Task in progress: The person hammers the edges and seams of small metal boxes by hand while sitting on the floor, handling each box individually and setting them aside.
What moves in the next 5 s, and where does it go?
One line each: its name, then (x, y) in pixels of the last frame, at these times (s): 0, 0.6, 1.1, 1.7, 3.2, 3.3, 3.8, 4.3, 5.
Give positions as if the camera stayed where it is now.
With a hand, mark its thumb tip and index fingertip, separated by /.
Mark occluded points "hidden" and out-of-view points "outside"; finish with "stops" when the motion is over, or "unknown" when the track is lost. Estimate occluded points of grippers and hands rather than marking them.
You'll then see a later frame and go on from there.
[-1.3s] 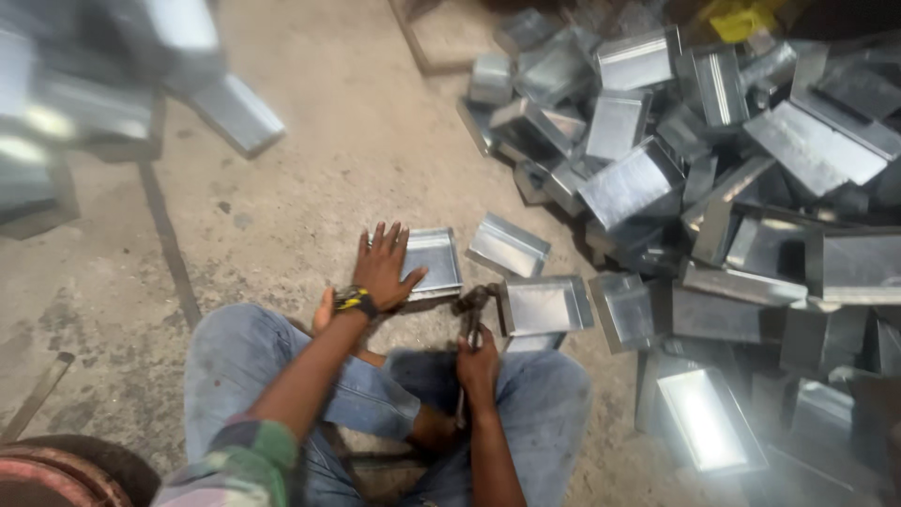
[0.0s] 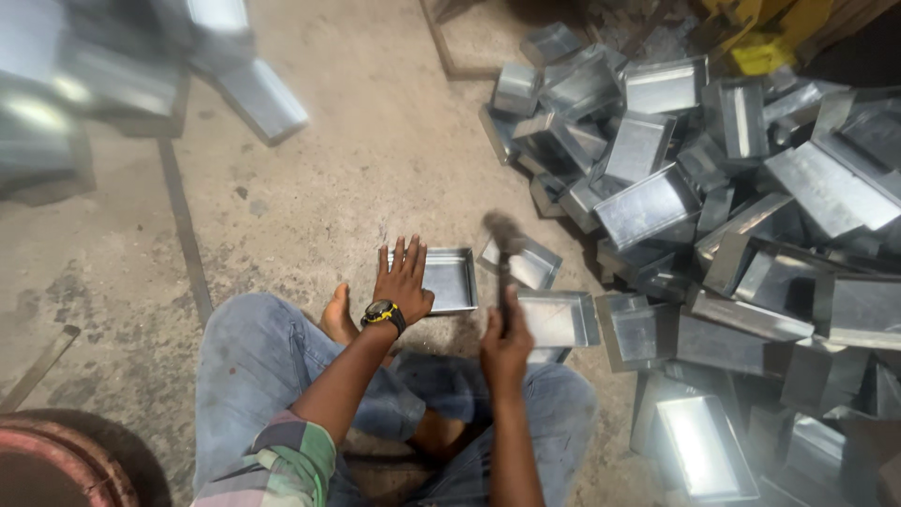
hammer: (503, 268) (515, 286) (559, 286) (551, 273) (538, 287) (544, 286) (563, 294) (536, 293) (490, 281)
small sheet metal box: (429, 280) (443, 271) (437, 245) (428, 278) (421, 268) (422, 271) (435, 269) (442, 273) (451, 264)
left hand: (425, 292)/(420, 243) (430, 280)/(424, 265) (444, 264)/(427, 242) (435, 299)/(426, 267) (425, 273)/(428, 252) (425, 273)/(427, 253) (394, 274)/(383, 242) (395, 282)/(390, 265) (414, 275)/(406, 252)
right hand: (493, 313)/(509, 289) (504, 321)/(522, 299) (523, 322)/(542, 308) (518, 322)/(540, 300) (517, 336)/(535, 310) (516, 337)/(537, 312) (527, 344)/(555, 321) (509, 338)/(530, 313) (478, 340)/(498, 312)

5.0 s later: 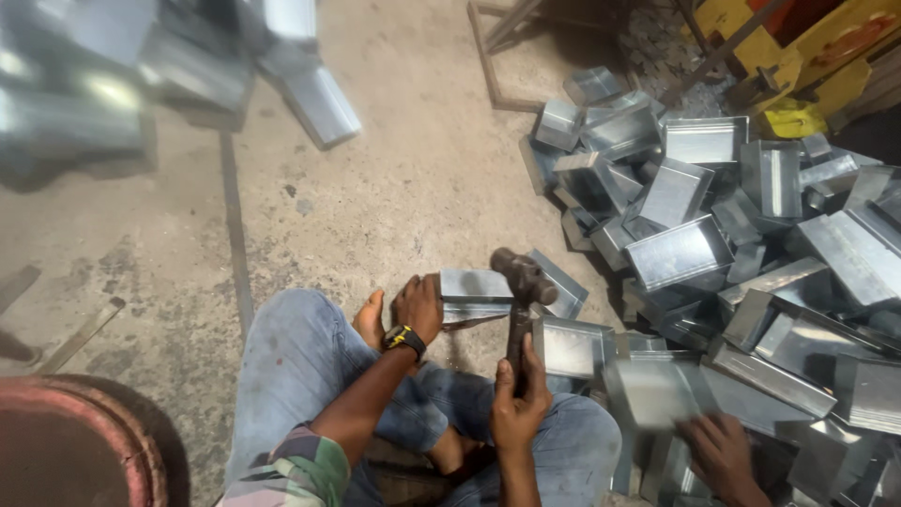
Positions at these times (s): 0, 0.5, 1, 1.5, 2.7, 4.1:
hammer: (521, 313) (586, 302) (611, 322) (731, 379) (543, 339) (484, 340)
small sheet metal box: (476, 293) (467, 290) (474, 283) (454, 306) (457, 306) (468, 303)
left hand: (439, 300)/(434, 277) (471, 282)/(473, 276) (442, 279)/(440, 259) (463, 305)/(461, 291) (453, 308)/(457, 282) (430, 316)/(427, 304)
right hand: (505, 369)/(526, 344) (556, 357)/(580, 329) (588, 372)/(620, 343) (628, 378)/(670, 373) (529, 381)/(548, 359) (478, 388)/(495, 362)

